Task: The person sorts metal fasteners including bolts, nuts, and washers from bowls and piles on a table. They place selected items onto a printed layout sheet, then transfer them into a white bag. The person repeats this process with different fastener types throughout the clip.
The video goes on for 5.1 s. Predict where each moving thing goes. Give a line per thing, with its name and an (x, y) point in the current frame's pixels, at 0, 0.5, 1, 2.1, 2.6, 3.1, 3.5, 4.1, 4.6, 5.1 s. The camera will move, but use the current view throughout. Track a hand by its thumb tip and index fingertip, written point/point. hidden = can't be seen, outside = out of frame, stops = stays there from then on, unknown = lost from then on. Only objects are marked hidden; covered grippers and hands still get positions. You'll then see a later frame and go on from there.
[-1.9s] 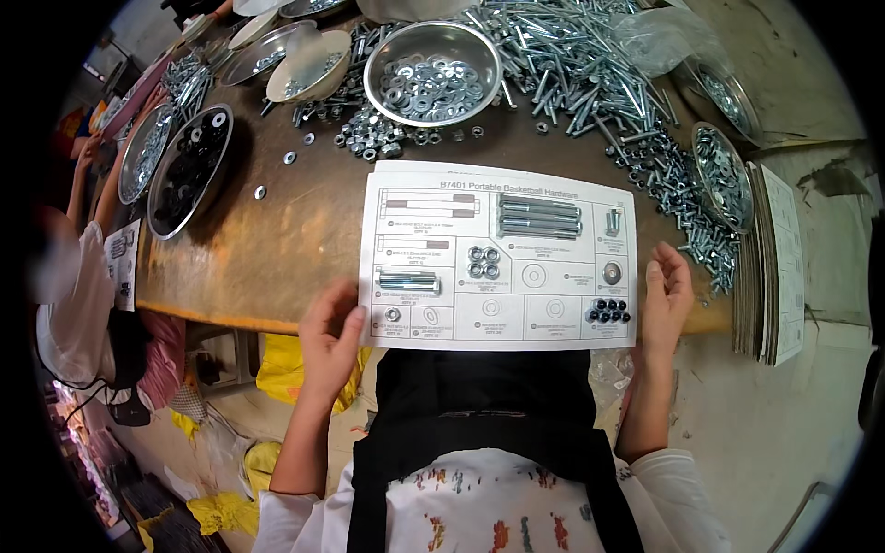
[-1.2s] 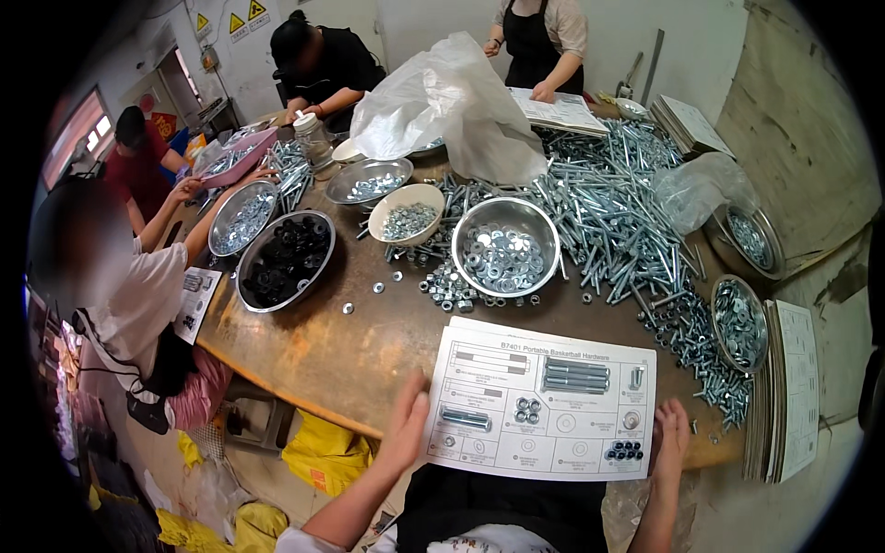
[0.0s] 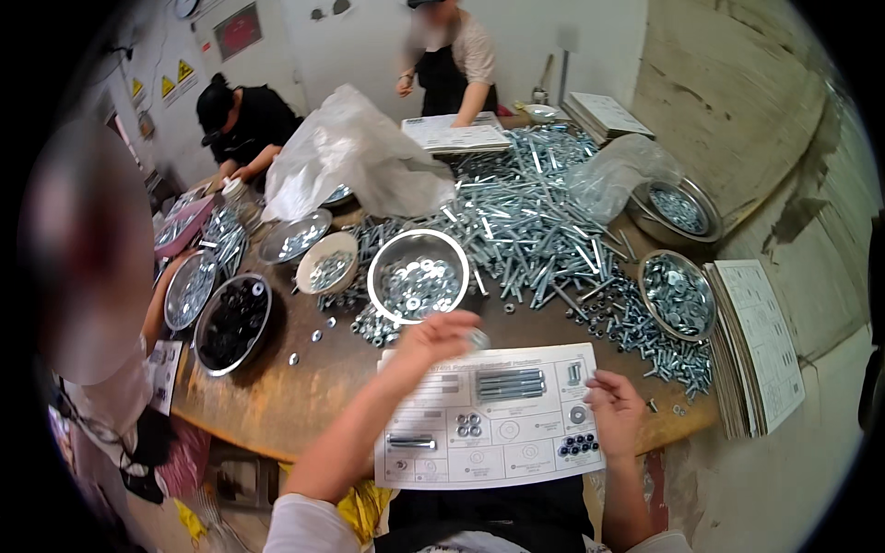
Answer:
small stack of silver washers: (477, 339) (517, 431) (523, 462) (524, 451) (531, 466) (539, 496) (535, 450) (534, 458) stops
left hand: (469, 345)/(475, 316) (496, 436)/(519, 402) (516, 450)/(528, 461) (507, 439)/(533, 452) (511, 461)/(533, 470) (525, 481)/(545, 488) (536, 497)/(557, 504) (401, 301)/(415, 291) (356, 367)/(365, 373) (378, 473)/(389, 473)
right hand: (593, 391)/(596, 374) (507, 445)/(498, 422) (523, 470)/(507, 431) (525, 461)/(522, 418) (529, 476)/(524, 438) (538, 501)/(538, 473) (536, 454)/(529, 441) (576, 428)/(580, 422) (595, 349)/(592, 345) (596, 339)/(602, 341)

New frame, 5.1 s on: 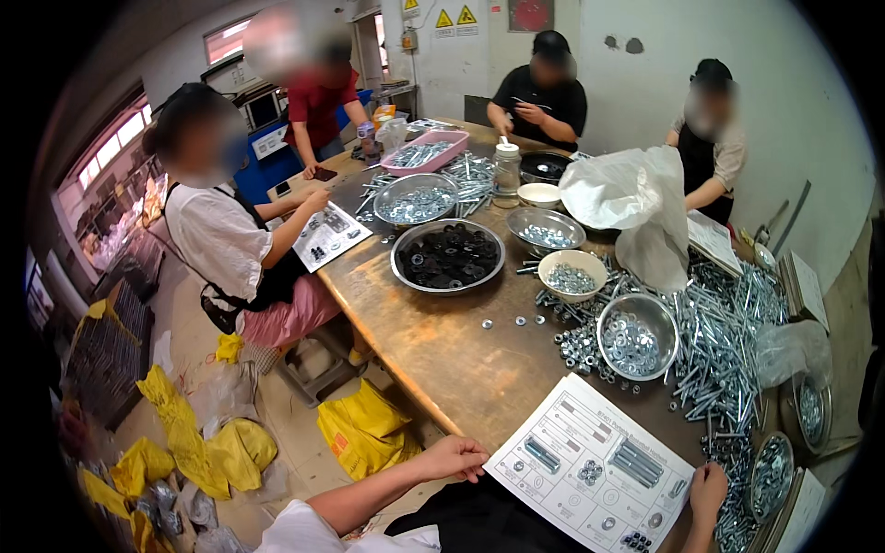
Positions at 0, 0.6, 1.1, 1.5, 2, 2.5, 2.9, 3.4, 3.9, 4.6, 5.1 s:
layout sheet with fasteners: (597, 466) (600, 475) (596, 480) (583, 477) (496, 422) (428, 369) (413, 346) (421, 338) stops
small stack of silver washers: (608, 523) (608, 523) (608, 523) (579, 533) (496, 463) (420, 397) (400, 366) stops
steel bowl of large washers: (770, 477) (770, 477) (770, 477) (770, 477) (770, 477) (770, 477) (770, 477) (770, 477) (770, 477) (762, 478) (739, 505)
left hand: (486, 456)/(489, 461) (487, 455)/(487, 461) (486, 472)/(487, 479) (466, 458)/(471, 461) (383, 391)/(387, 392) (334, 337)/(340, 333) (325, 315)/(330, 309) (391, 327)/(397, 320) (514, 390)/(518, 383) (634, 460)/(647, 451) (722, 487)/(720, 475)
right hand: (702, 473)/(704, 477) (699, 493)/(700, 494) (697, 510)/(702, 503) (690, 503)/(691, 495) (618, 436)/(618, 428) (534, 389)/(534, 378) (504, 371)/(504, 357) (605, 435)/(613, 412) (649, 506)/(679, 492) (758, 507)/(744, 509) (726, 543)/(720, 542)

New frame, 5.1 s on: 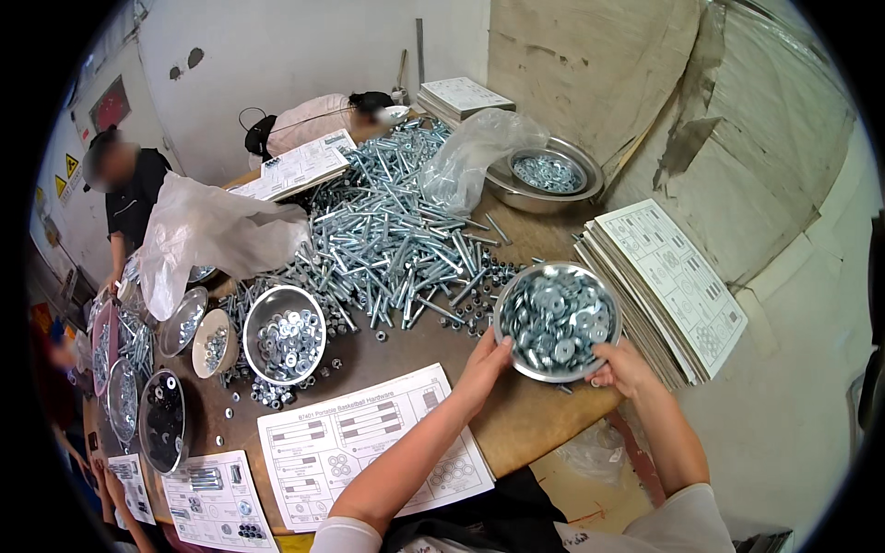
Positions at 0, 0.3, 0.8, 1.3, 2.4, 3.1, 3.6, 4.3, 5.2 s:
steel bowl of large washers: (557, 321) (541, 392) (520, 401) stops
white woven sack: (214, 235) (214, 235) (214, 235) (214, 235) (214, 235) (214, 235) (214, 235) (269, 174) (322, 177)
left hand: (510, 339)/(504, 323) (496, 428)/(491, 397) (451, 407)/(442, 377) (518, 328)/(509, 312) (480, 265)/(493, 246) (445, 288)/(457, 275) (306, 261)/(287, 255) (311, 178)/(308, 156) (243, 265)/(239, 267)
right hand: (594, 348)/(588, 349) (583, 420)/(574, 411) (586, 347)/(595, 346) (524, 311)/(527, 300) (534, 283)/(536, 285) (575, 401)/(575, 398) (445, 308)/(443, 298) (337, 262)/(348, 211) (322, 192)/(327, 200)

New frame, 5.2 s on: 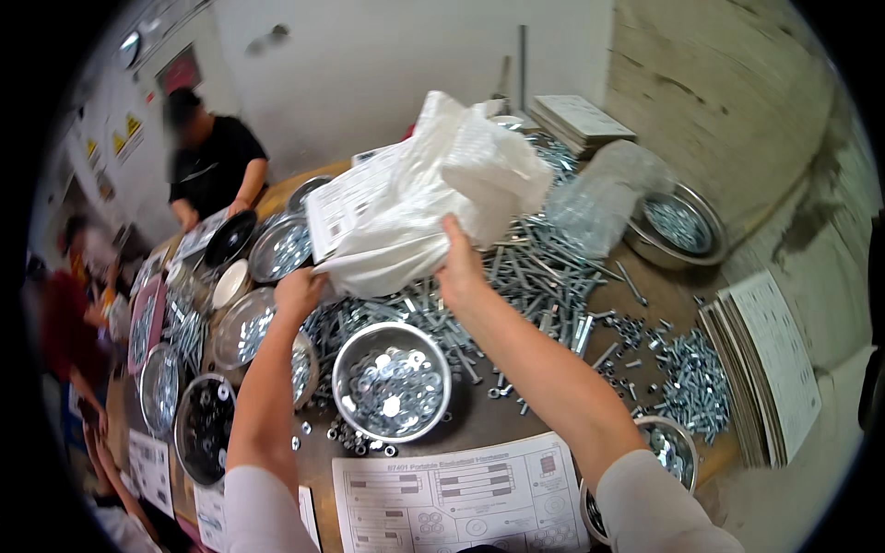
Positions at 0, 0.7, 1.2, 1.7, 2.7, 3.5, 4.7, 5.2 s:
white woven sack: (442, 194) (598, 257) (563, 269) (569, 297) (554, 263) (548, 290) (548, 312) (556, 304)
left hand: (326, 276)/(319, 276) (523, 125)/(508, 130) (469, 157)/(452, 158) (497, 282)/(454, 259) (485, 211)/(472, 197) (485, 282)/(462, 303) (498, 325)/(492, 315) (507, 283)/(509, 284)
right hand: (447, 214)/(443, 220) (600, 268)/(575, 246) (576, 284)/(555, 278) (581, 279)/(593, 236) (574, 236)/(584, 241) (526, 249)/(545, 219) (513, 287)/(523, 274) (502, 239)/(501, 230)

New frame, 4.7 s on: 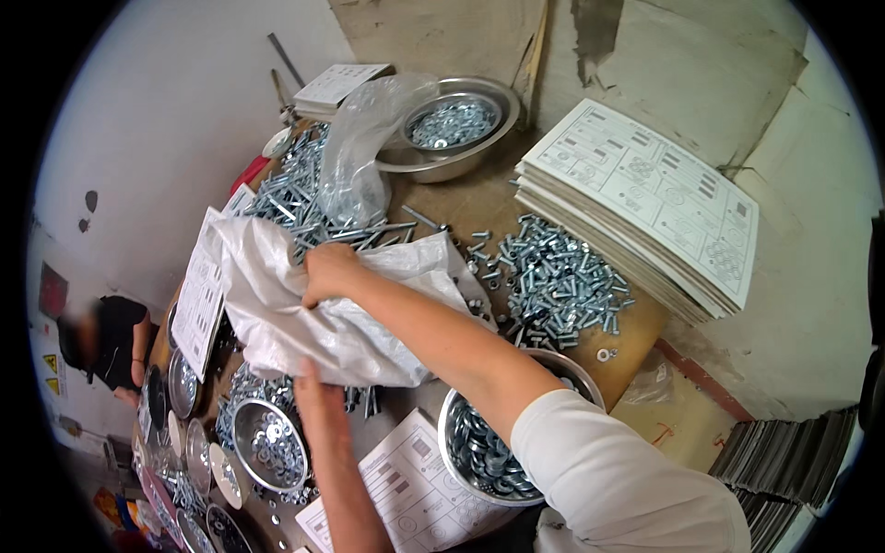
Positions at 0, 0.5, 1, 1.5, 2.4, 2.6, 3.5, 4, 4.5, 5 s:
white woven sack: (339, 311) (332, 304) (315, 306) (304, 302) (289, 279) (283, 281) (263, 289) (253, 283) (207, 276) (135, 338)
heap of dark lock nuts: hidden (434, 276) (463, 261) (458, 318) stops
left hand: (295, 357)/(306, 341) (284, 316)/(307, 304) (297, 312)/(312, 296) (342, 327)/(319, 317) (250, 268)/(261, 248) (249, 277)/(261, 259) (394, 330)/(349, 322) (275, 240)/(309, 265) (269, 273)/(197, 292) (128, 337)/(121, 341)
right hand: (311, 304)/(319, 282) (248, 291)/(252, 279) (328, 343)/(304, 272) (411, 345)/(378, 328) (362, 281)/(357, 258) (348, 270)/(345, 260) (282, 231)/(282, 221) (254, 213)/(255, 199) (163, 233)/(164, 227) (255, 295)/(261, 282)

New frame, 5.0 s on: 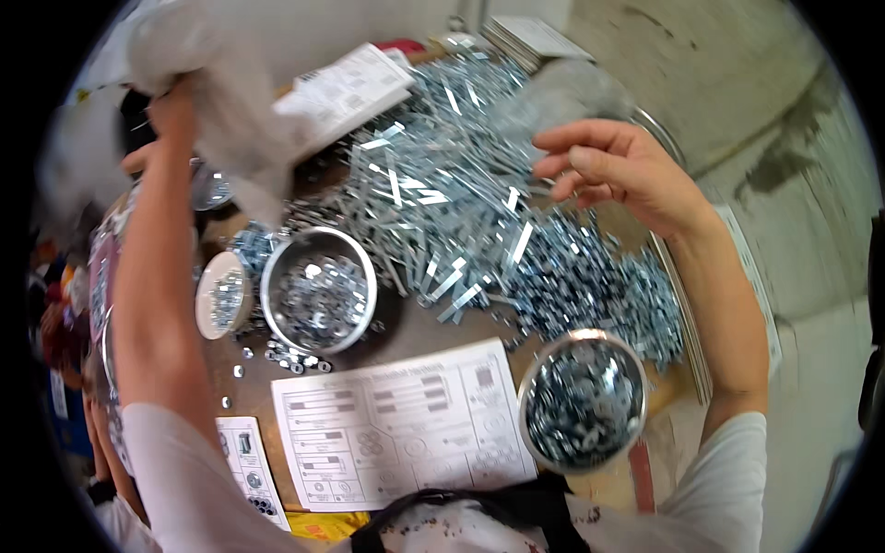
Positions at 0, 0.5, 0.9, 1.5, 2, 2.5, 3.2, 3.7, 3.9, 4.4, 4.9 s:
thin stack of empty layout sheets: (398, 426) (398, 426) (398, 426) (398, 426) (398, 426) (407, 412) (442, 424) stops
steel bowl of large washers: (582, 401) (582, 401) (582, 399) (549, 220) (560, 209) (563, 219) stops
white woven sack: (221, 97) (269, 132) stops
bunch of long silver bolts: hidden hidden hidden hidden hidden hidden hidden hidden hidden (419, 262) (439, 376)
long silver bolt: hidden hidden hidden hidden hidden hidden hidden hidden hidden (504, 301) (480, 328)
left hand: (214, 90)/(199, 91) (396, 264)/(371, 208) (544, 368)/(534, 340) (515, 191)/(501, 175) (399, 308)/(403, 288) (297, 441)/(281, 422) (332, 445)/(316, 418) (482, 298)/(469, 246) (477, 294)/(467, 257) (465, 280)/(449, 270) (440, 375)/(431, 362)
right hand: (571, 154)/(538, 144) (645, 398)/(639, 395) (623, 404)/(617, 391) (591, 222)/(584, 217) (616, 217)/(617, 223) (545, 411)/(550, 381) (568, 395)/(569, 376) (495, 284)/(506, 270) (499, 296)/(508, 276) (520, 303)/(520, 310) (487, 344)/(489, 329)

